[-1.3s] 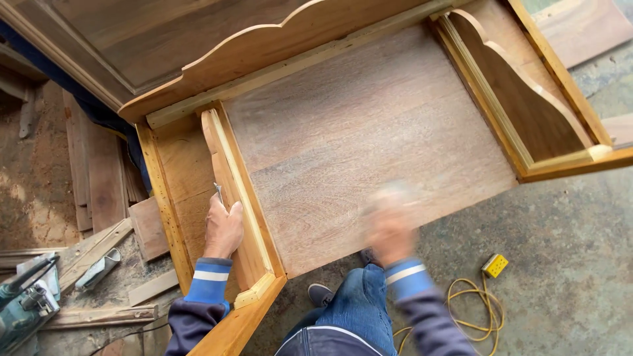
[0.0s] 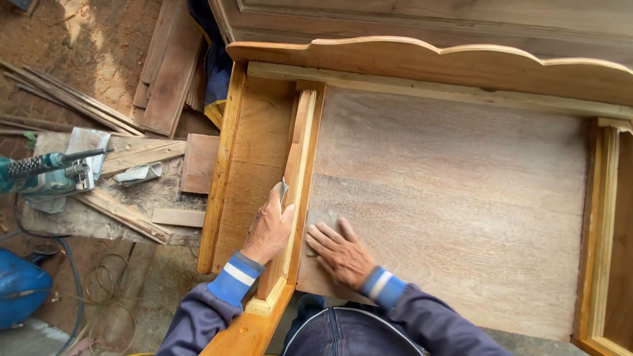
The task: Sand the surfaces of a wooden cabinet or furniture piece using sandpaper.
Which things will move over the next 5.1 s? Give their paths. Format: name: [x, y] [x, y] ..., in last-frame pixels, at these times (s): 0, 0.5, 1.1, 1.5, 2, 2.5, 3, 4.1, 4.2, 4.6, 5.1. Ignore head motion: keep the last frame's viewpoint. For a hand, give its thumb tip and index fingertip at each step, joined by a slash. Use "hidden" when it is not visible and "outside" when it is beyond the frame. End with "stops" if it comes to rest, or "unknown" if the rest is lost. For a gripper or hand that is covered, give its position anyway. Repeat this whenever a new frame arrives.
light gray sandpaper piece: [321, 227] [322, 216] [341, 203] [332, 197] [357, 190] [439, 185] [515, 180] [316, 185] [308, 247] [334, 183] [459, 299]
right hand: [321, 261]/[309, 237] [315, 246]/[307, 220] [336, 236]/[326, 210] [320, 228]/[314, 204] [344, 217]/[339, 192] [416, 197]/[426, 173] [489, 174]/[515, 162] [309, 219]/[300, 189] [302, 285]/[292, 256] [322, 199]/[323, 177] [435, 293]/[448, 286]

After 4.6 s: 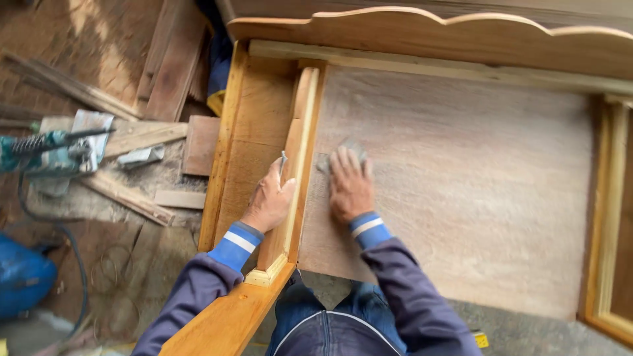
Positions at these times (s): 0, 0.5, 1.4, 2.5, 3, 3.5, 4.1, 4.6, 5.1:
folded dark gray sandpaper: [283, 161] [283, 161] [229, 172] [258, 97] [267, 127] [255, 121] [258, 124] [266, 108] [248, 120]
light gray sandpaper piece: [344, 159] [466, 278] [351, 246] [351, 237] [355, 235] [357, 237] [359, 237] [355, 243] [248, 203]
left hand: [292, 180]/[285, 156] [292, 181]/[285, 159] [242, 193]/[239, 157] [264, 108]/[263, 73] [267, 137]/[269, 120] [258, 138]/[259, 112] [264, 133]/[272, 118] [261, 115]/[263, 93] [254, 134]/[256, 107]
right hand: [332, 176]/[334, 153] [442, 272]/[455, 265] [327, 252]/[344, 239] [329, 246]/[344, 229] [332, 243]/[347, 227] [335, 246]/[351, 230] [336, 244]/[353, 229] [335, 246]/[349, 233] [233, 232]/[235, 215]

